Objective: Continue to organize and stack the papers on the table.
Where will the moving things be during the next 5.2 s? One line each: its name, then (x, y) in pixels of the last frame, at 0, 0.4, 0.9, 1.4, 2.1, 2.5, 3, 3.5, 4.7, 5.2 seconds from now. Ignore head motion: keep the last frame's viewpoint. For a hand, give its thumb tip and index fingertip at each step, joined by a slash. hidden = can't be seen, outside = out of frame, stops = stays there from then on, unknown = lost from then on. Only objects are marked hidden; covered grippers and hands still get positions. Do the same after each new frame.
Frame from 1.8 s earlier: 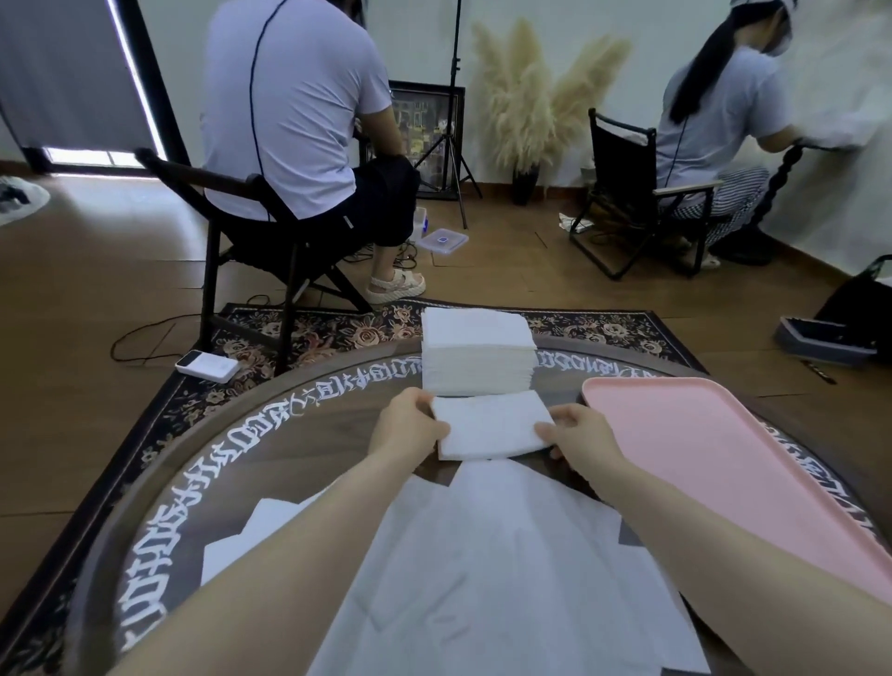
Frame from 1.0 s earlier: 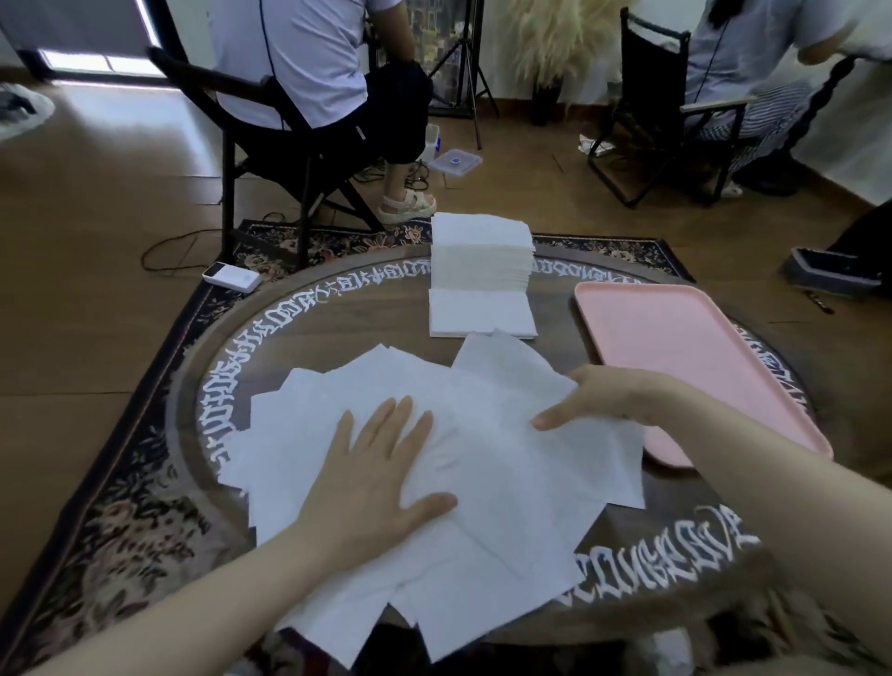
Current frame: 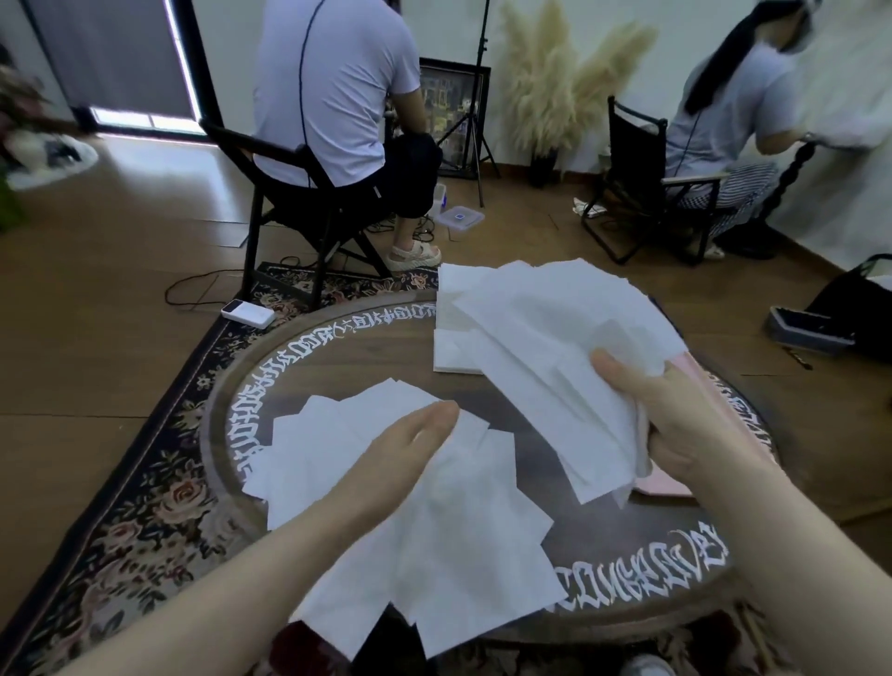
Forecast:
bunch of white paper napkins: (569, 362) (445, 479) (443, 475) (423, 473) (449, 498) (438, 480) (422, 480) (418, 476) (455, 446) (463, 434)
left hand: (459, 400)/(462, 405) (389, 435)/(391, 419) (379, 468)/(380, 452) (376, 464)/(388, 458) (375, 463)/(384, 460) (375, 464)/(384, 459) (358, 440)/(383, 452) (369, 452)/(375, 447) (419, 425)/(420, 414) (418, 412)/(418, 404)
right hand: (593, 353)/(585, 340) (487, 541)/(473, 518) (539, 416)/(532, 422) (445, 455)/(441, 462) (487, 503)/(477, 500) (534, 421)/(531, 446) (426, 463)/(426, 478) (468, 491)/(459, 488) (497, 410)/(470, 430) (519, 421)/(509, 427)

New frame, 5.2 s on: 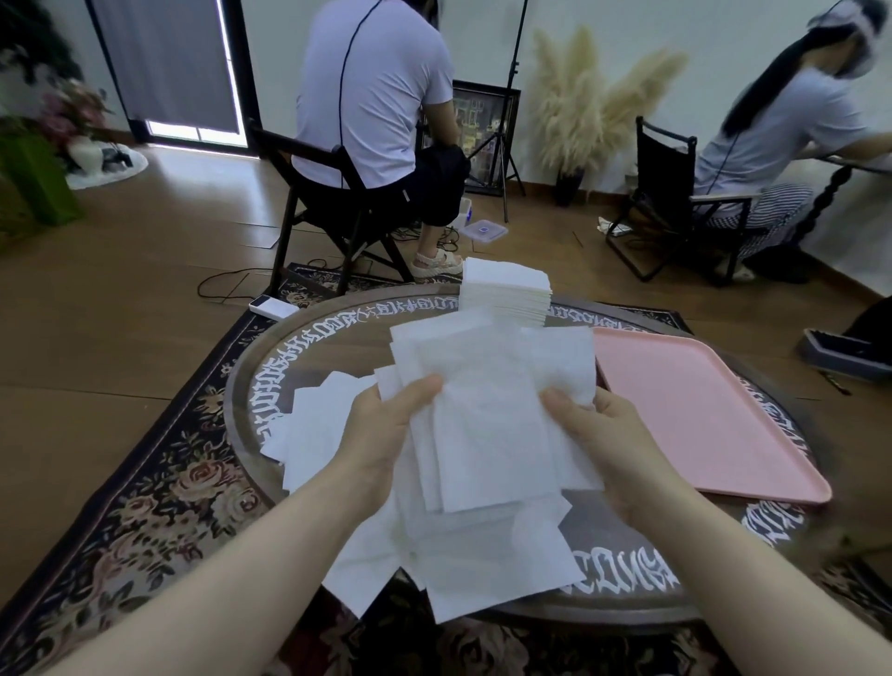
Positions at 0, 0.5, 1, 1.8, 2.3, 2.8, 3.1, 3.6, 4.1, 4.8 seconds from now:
bunch of white paper napkins: (481, 418) (451, 429) (504, 446) (503, 440) (523, 445) (501, 417) (514, 416) (522, 410) (512, 406) (536, 406)
left hand: (439, 377)/(439, 371) (392, 387)/(393, 384) (463, 386)/(481, 392) (467, 459)/(467, 433) (447, 424)/(461, 415) (472, 402)/(472, 393) (493, 375)/(495, 375) (493, 370)/(505, 367) (492, 380)/(495, 368) (520, 390)/(511, 351)
right hand: (541, 391)/(531, 397) (626, 343)/(615, 325) (573, 358)/(556, 361) (604, 343)/(607, 330) (569, 379)/(541, 364) (609, 315)/(593, 330) (529, 394)/(517, 379) (539, 379)/(533, 362) (541, 373)/(567, 346) (563, 385)/(617, 296)

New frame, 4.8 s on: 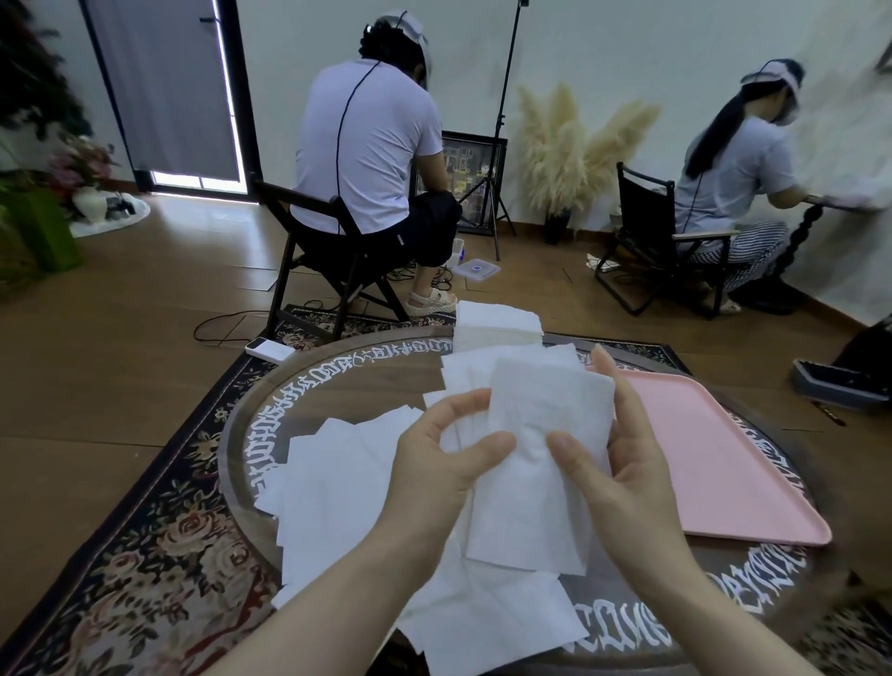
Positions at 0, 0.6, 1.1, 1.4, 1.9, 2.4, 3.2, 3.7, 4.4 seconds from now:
bunch of white paper napkins: (530, 457) (529, 467) (518, 466) (522, 465) (533, 473) (530, 473) (514, 466) (543, 473) (537, 476)
left hand: (513, 440)/(503, 402) (511, 451)/(508, 420) (494, 423)/(476, 362) (490, 412)/(492, 401) (486, 407)/(503, 409) (493, 409)/(506, 413) (484, 404)/(496, 405) (498, 432)/(496, 404) (508, 429)/(504, 417)
right hand: (555, 435)/(601, 349) (556, 446)/(550, 417) (553, 450)/(536, 435) (554, 435)/(546, 420) (547, 435)/(531, 412) (542, 439)/(526, 416) (564, 456)/(545, 431) (572, 428)/(554, 407) (555, 436)/(543, 411)

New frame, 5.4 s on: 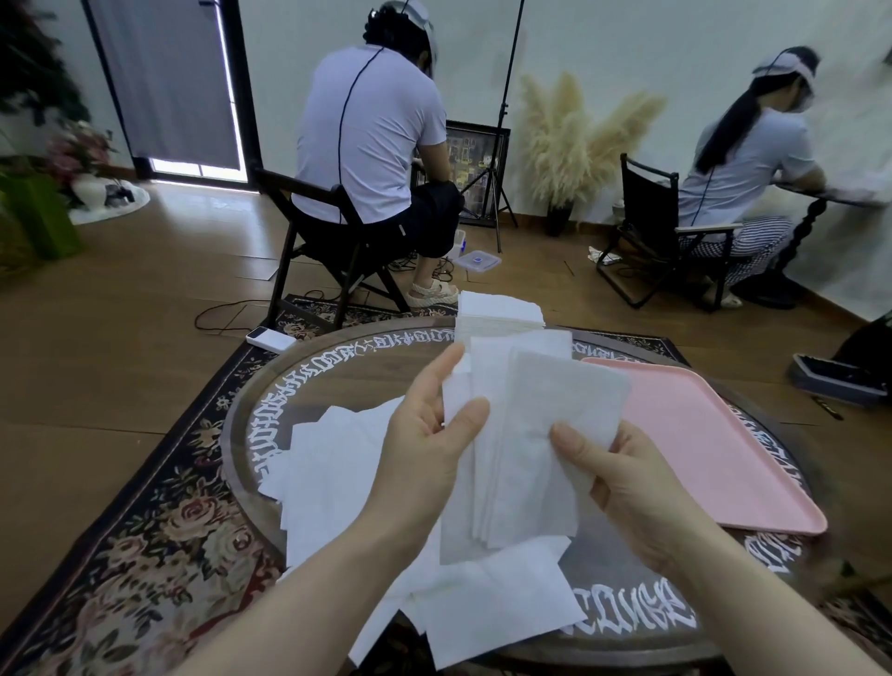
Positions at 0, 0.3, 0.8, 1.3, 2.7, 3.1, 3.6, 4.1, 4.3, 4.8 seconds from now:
bunch of white paper napkins: (530, 446) (531, 446) (539, 473) (528, 470) (510, 469) (527, 468) (563, 449) (534, 471) (541, 474) (543, 477)
left hand: (484, 401)/(470, 345) (489, 409)/(475, 344) (481, 394)/(494, 385) (495, 399)/(516, 394) (509, 425)/(514, 419) (518, 428)/(522, 417) (497, 419)/(528, 421) (495, 416)/(527, 412) (495, 407)/(529, 407) (494, 407)/(528, 416)
right hand: (557, 431)/(536, 412) (560, 432)/(541, 411) (549, 453)/(536, 426) (538, 434)/(529, 405) (544, 417)/(569, 371) (553, 428)/(545, 399) (589, 393)/(586, 377) (548, 431)/(531, 410) (552, 422)/(540, 403) (554, 420)/(543, 406)

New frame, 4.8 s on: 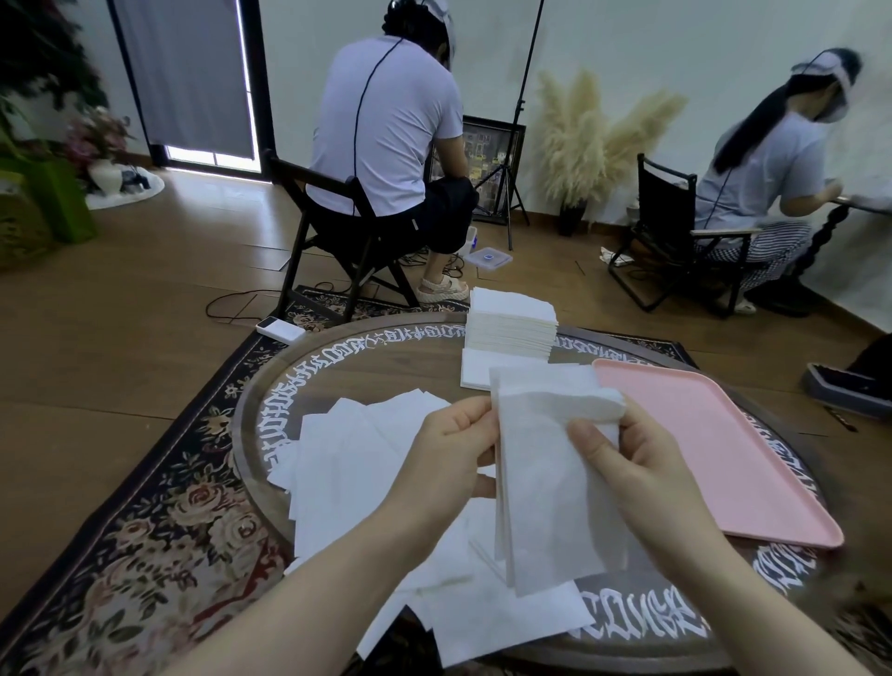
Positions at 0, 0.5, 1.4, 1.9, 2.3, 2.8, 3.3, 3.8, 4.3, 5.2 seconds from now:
bunch of white paper napkins: (557, 478) (559, 477) (553, 480) (548, 478) (512, 440) (503, 429) (487, 489) (520, 460) (527, 492) (517, 344)
left hand: (510, 405)/(544, 416) (507, 384)/(550, 414) (490, 389)/(517, 425) (519, 396)/(536, 418) (477, 387)/(490, 390) (441, 411)/(438, 408) (424, 480)/(396, 493) (452, 460)/(453, 458) (476, 503)/(464, 491) (477, 327)/(475, 329)
right hand: (570, 421)/(559, 406) (577, 417)/(564, 396) (582, 412)/(562, 396) (566, 413)/(553, 404) (494, 454)/(513, 417) (536, 460)/(543, 455) (521, 529)/(522, 511) (560, 479)/(561, 464) (561, 525)/(569, 505) (539, 355)/(547, 356)

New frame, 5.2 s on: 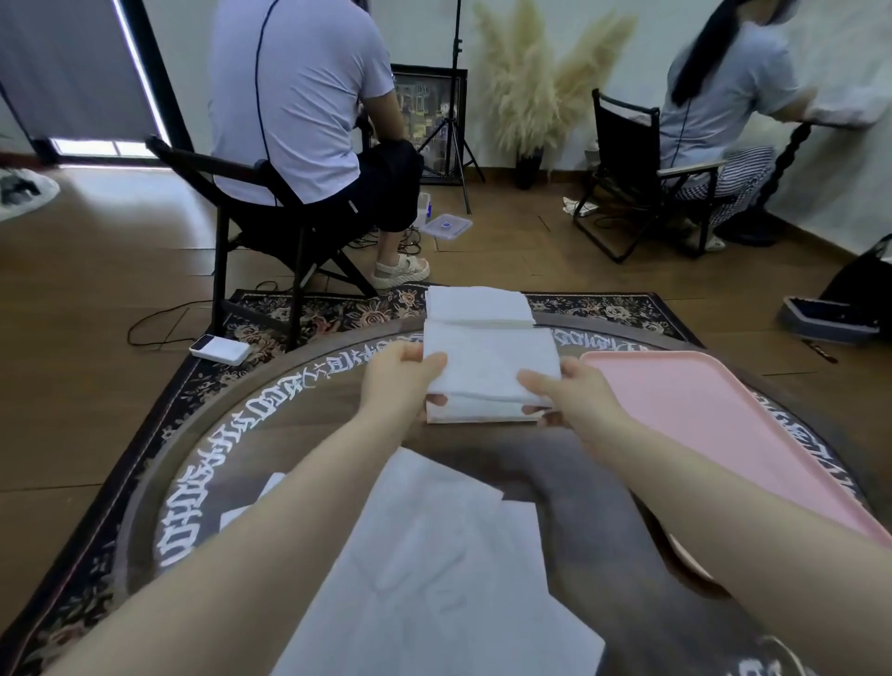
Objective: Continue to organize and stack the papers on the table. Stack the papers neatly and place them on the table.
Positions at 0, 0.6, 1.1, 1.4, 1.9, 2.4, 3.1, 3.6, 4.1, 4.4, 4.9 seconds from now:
bunch of white paper napkins: (491, 365) (484, 383) (478, 389) (478, 390) stops
bunch of white paper napkins: (411, 565) (411, 565) (411, 565) (411, 565) (411, 565) (411, 565) (381, 595) (369, 623) (366, 625) (370, 622) (418, 600)
left hand: (438, 354)/(435, 357) (428, 387)/(425, 367) (423, 389)/(425, 371) (439, 388)/(422, 376) (377, 460)/(365, 419) outside/(330, 577) outside/(354, 585) outside/(358, 584) outside/(304, 557) outside/(276, 550) (340, 669)/(291, 552)
right hand: (520, 375)/(530, 373) (536, 385)/(538, 378) (530, 388)/(526, 382) (531, 397)/(533, 384) (507, 466)/(504, 445) (452, 523)/(459, 523) (424, 503)/(433, 498) (367, 529)/(366, 529) (365, 550)/(386, 554) (386, 541)/(394, 545) (436, 519)/(444, 518)

